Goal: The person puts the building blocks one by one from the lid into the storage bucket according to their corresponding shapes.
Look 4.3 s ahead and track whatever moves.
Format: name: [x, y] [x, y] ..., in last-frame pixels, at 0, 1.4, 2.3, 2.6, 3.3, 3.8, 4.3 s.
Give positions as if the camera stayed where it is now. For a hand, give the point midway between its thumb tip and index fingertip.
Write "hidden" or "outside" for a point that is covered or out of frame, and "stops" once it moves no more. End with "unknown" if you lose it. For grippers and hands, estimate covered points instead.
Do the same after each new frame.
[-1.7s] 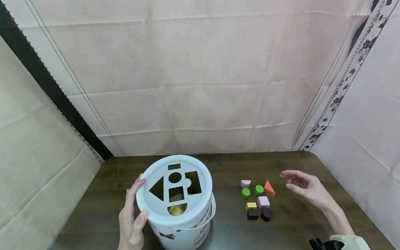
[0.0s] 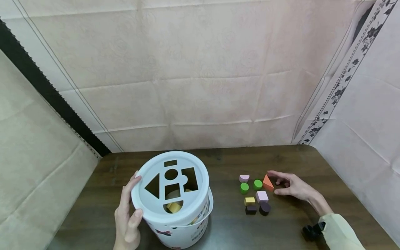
orange triangular block: [267, 183] [267, 183] [269, 182] [269, 179] [260, 172] [251, 168] [243, 164]
right hand: [270, 182] [266, 181] [270, 180] [269, 177] [261, 171] [253, 167] [245, 163]

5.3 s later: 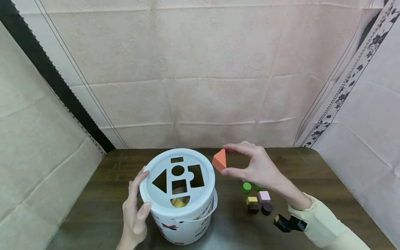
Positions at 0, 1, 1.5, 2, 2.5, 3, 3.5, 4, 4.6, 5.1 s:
orange triangular block: [219, 160] [191, 167] [173, 171] [161, 175] [160, 178] hidden hidden hidden hidden hidden
right hand: [222, 161] [193, 168] [174, 173] [164, 176] [162, 180] [191, 153] [245, 151] [269, 183] [272, 204] [270, 207]

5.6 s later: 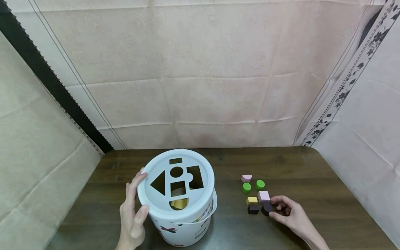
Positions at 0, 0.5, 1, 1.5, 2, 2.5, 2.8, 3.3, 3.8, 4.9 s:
dark purple cylinder block: [267, 209] [267, 208] [267, 209] [266, 208] [264, 204] [258, 192] [251, 184] [238, 172] [221, 164] [184, 165]
right hand: [269, 207] [267, 209] [266, 209] [265, 208] [263, 204] [258, 192] [251, 184] [238, 172] [221, 165] [184, 165]

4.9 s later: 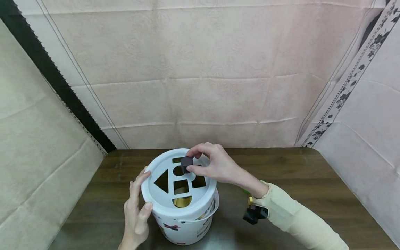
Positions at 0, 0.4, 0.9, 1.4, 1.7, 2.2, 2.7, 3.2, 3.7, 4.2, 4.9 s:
dark purple cylinder block: [187, 164] [181, 165] [180, 166] [179, 170] hidden hidden hidden hidden hidden hidden hidden
right hand: [187, 164] [182, 165] [180, 167] [180, 166] [205, 151] [258, 162] [274, 184] [273, 193] [270, 195] stops

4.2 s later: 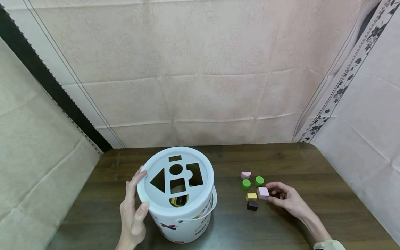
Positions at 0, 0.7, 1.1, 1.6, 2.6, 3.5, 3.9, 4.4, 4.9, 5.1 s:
pink cube block: [263, 193] [263, 193] [263, 193] [264, 192] [253, 177] [232, 165] [222, 163] [200, 171] [183, 177] [179, 179]
right hand: [267, 192] [266, 192] [266, 193] [266, 193] [257, 178] [237, 166] [227, 165] [204, 171] [188, 176] [184, 179]

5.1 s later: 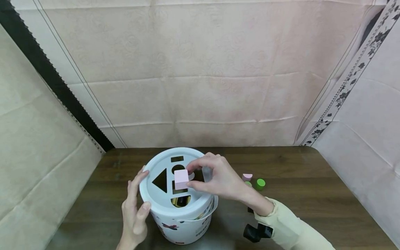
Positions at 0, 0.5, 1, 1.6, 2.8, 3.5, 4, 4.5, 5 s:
right hand: [186, 179] [184, 181] [211, 160] [251, 163] [260, 203] [257, 207] [256, 208] [257, 209] [256, 203]

